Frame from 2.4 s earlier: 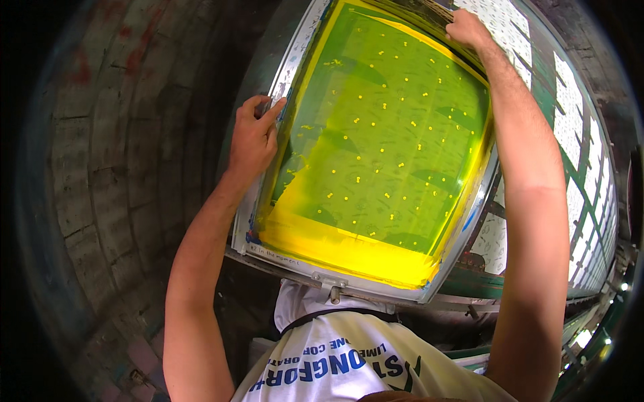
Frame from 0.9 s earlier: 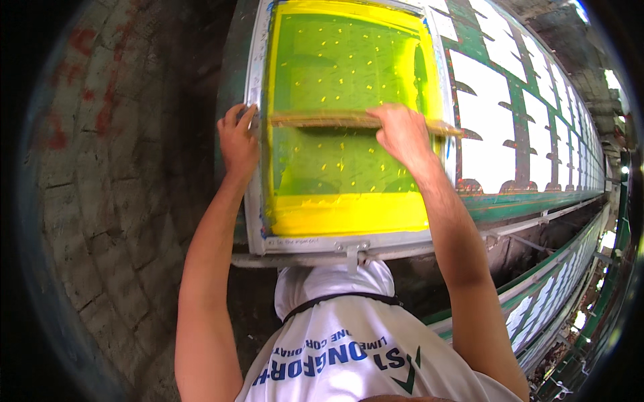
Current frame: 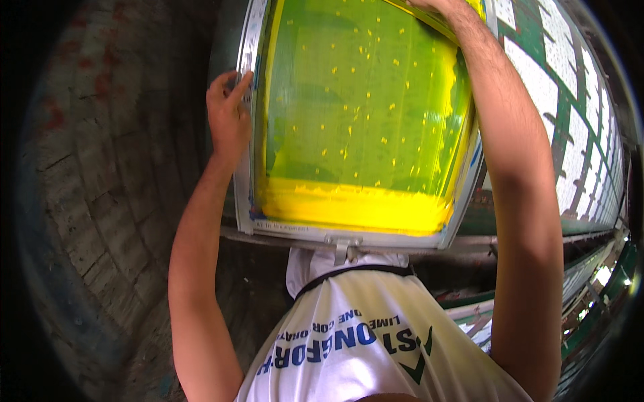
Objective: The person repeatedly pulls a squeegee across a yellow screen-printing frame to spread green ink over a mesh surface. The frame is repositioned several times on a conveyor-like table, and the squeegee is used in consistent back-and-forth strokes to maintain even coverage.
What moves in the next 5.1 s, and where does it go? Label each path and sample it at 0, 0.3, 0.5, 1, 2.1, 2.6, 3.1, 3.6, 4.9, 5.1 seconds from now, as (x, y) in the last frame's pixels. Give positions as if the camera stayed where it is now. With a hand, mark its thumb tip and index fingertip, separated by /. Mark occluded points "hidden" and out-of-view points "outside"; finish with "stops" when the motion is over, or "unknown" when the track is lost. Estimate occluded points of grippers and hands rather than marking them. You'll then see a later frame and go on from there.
aluminium screen-printing frame with yellow-green mesh: (360, 106) (362, 113) (366, 102) (371, 95) (384, 80) (416, 92) (519, 132) (516, 138) (513, 146) (515, 148)
wooden squeegee: (423, 14) (380, 93) (357, 192) (351, 203) (346, 221) (367, 225) (479, 234) (480, 235) (498, 227) (494, 235)
left hand: (233, 107)/(250, 75) (240, 88)/(256, 60) (254, 74)/(264, 50) (266, 62)/(263, 41) (247, 66)/(243, 49) (256, 51)/(254, 34) (449, 89)/(452, 70) (450, 105)/(454, 88) (455, 110)/(467, 91) (455, 112)/(469, 93)
right hand: outside (405, 112)/(401, 102) (380, 202)/(375, 181) (371, 211)/(365, 198) (454, 176)/(464, 167) (485, 182)/(496, 172) (538, 196)/(543, 188) (532, 200)/(539, 188) (518, 235)/(512, 221) (509, 240)/(506, 224)

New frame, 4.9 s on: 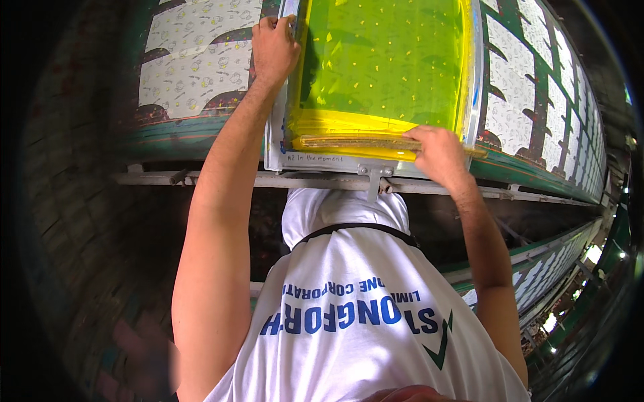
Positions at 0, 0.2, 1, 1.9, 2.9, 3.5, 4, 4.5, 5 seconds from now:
aluminium screen-printing frame with yellow-green mesh: (380, 52) (381, 52) (381, 45) (381, 66) (385, 58) (396, 48) (398, 44) (467, 62) (512, 97)
wooden squeegee: (387, 146) (387, 158) outside (391, 41) (384, 158) (382, 171) (381, 174) (452, 173) (501, 183)
left hand: (287, 37)/(292, 17) (286, 39)/(293, 17) (276, 52)/(291, 21) (269, 44)/(287, 19) (291, 31)/(289, 14) (273, 35)/(271, 19) (266, 37)/(264, 20) (348, 21)/(350, 4) (461, 68)/(462, 53)
right hand: (423, 152)/(407, 135) (415, 163)/(399, 141) outside (416, 46)/(402, 36) (400, 170)/(390, 147) (467, 130)/(476, 121) (461, 134)/(472, 121) (507, 137)/(514, 127) (530, 155)/(536, 146)

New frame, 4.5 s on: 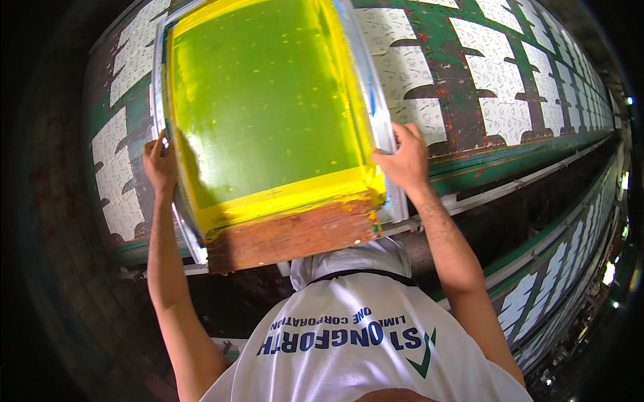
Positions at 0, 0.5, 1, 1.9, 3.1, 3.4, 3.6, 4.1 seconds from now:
aluminium screen-printing frame with yellow-green mesh: (268, 106) (373, 91) (375, 94) (373, 105) (373, 98) (372, 105) (374, 108) (378, 102)
wooden squeegee: (294, 235) (400, 210) (397, 208) (403, 197) outside (356, 26) (377, 93) (403, 182)
left hand: (170, 144)/(163, 131) (270, 114)/(260, 100) (279, 115)/(271, 103) (283, 114)/(284, 96) (273, 128)/(282, 101) (272, 126)/(279, 99) (273, 124)/(277, 97) (283, 107)/(281, 90)
right hand: (378, 151)/(388, 130) (464, 142)/(471, 125) (463, 144)/(470, 126) (424, 198)/(410, 179) outside (367, 26)/(366, 24) (396, 89)/(385, 87) (417, 183)/(409, 175)

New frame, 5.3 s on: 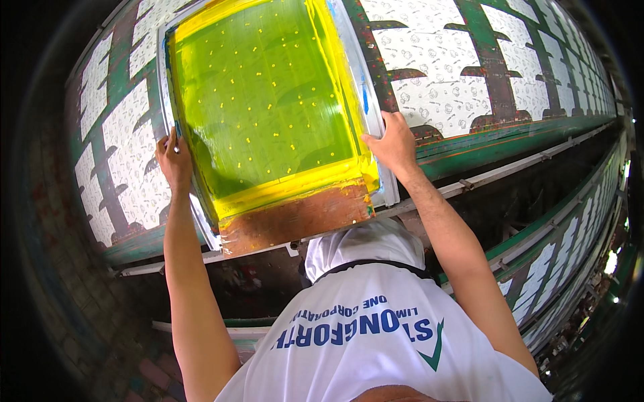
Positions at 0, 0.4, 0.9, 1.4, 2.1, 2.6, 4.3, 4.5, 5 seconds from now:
aluminium screen-printing frame with yellow-green mesh: (267, 100) (270, 93) (328, 51) (427, 55) (412, 67) (424, 63) (429, 81) (426, 79) (425, 75)
wooden squeegee: (296, 218) (296, 224) (340, 195) (451, 174) (456, 170) (453, 158) (398, 10) (432, 76) (452, 147)
left hand: (180, 139)/(174, 128) (179, 142)/(171, 133) (199, 89)/(192, 76) (325, 73)/(316, 58) (337, 76)/(329, 64) (344, 69)/(340, 59) (336, 84)/(340, 65) (334, 79)/(339, 58) (348, 66)/(337, 55)
right hand: (367, 134)/(381, 118) (373, 135)/(384, 119) (432, 111)/(442, 98) (497, 109)/(503, 98) (483, 169)/(480, 146) (473, 160)/(463, 146) (415, 5)/(412, 2) (450, 73)/(445, 71) (470, 150)/(467, 145)

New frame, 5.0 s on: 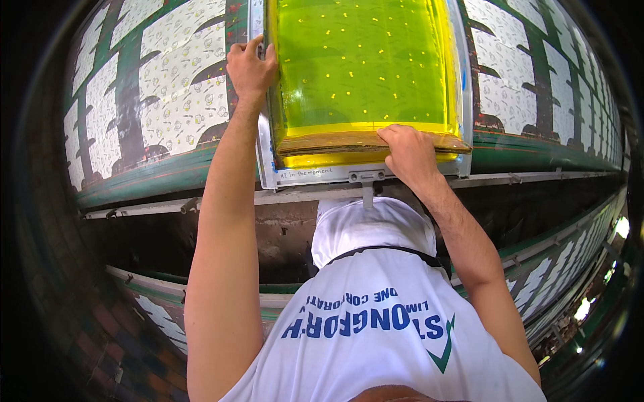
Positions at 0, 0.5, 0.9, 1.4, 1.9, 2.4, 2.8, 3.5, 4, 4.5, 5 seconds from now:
aluminium screen-printing frame with yellow-green mesh: (360, 60) (359, 58) (352, 56) (362, 42) (437, 45) (482, 63) (487, 70) stops
wooden squeegee: (370, 143) (372, 168) (374, 171) (375, 172) (460, 158) (506, 164) (509, 161) (507, 147) (510, 152) (502, 35) outside
left hand: (270, 47)/(261, 37) (259, 49)/(255, 39) (252, 52)/(249, 41) (247, 57)/(243, 46) (328, 21)/(324, 9) (429, 46)/(427, 32) (433, 48)/(430, 35) (441, 46)/(438, 36) stops
right hand: (392, 149)/(388, 142) (390, 181)/(376, 157) (460, 119)/(468, 106) (454, 110)/(466, 95) (512, 109)/(519, 95) (534, 126)/(540, 115) (537, 127)/(543, 115) (522, 155)/(515, 139) (521, 153)/(515, 139) (505, 40)/(496, 32) outside

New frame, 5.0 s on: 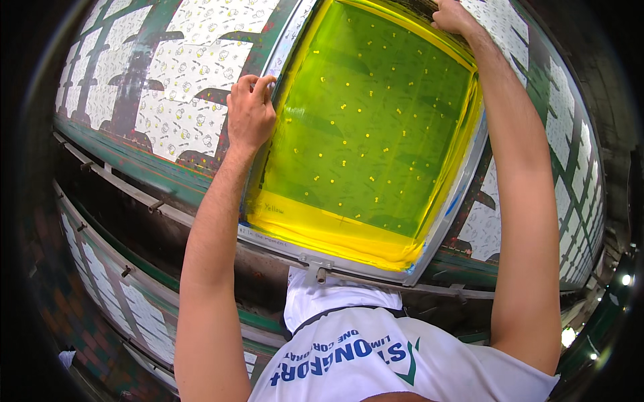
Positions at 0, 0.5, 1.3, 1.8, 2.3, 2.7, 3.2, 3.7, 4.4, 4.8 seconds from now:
aluminium screen-printing frame with yellow-green mesh: (367, 131) (364, 140) (370, 132) (422, 252) (432, 211) (441, 213) (441, 204) (402, 153) (487, 184) (534, 228)
wooden squeegee: (423, 12) (390, 96) (335, 241) (337, 260) (337, 260) (337, 260) (337, 260) (336, 261) (422, 280) (472, 288)
left hand: (265, 91)/(273, 79) (264, 89)/(275, 78) (273, 88)/(276, 80) (271, 185)/(321, 104) unknown
right hand: (437, 20)/(441, 19) (405, 104)/(400, 97) (345, 250)/(343, 240) (401, 245)/(419, 225) (419, 221)/(439, 206) (415, 224)/(437, 207) (418, 221)/(441, 207) (427, 218)/(444, 208) (484, 231)/(497, 221) (507, 246)/(516, 239)

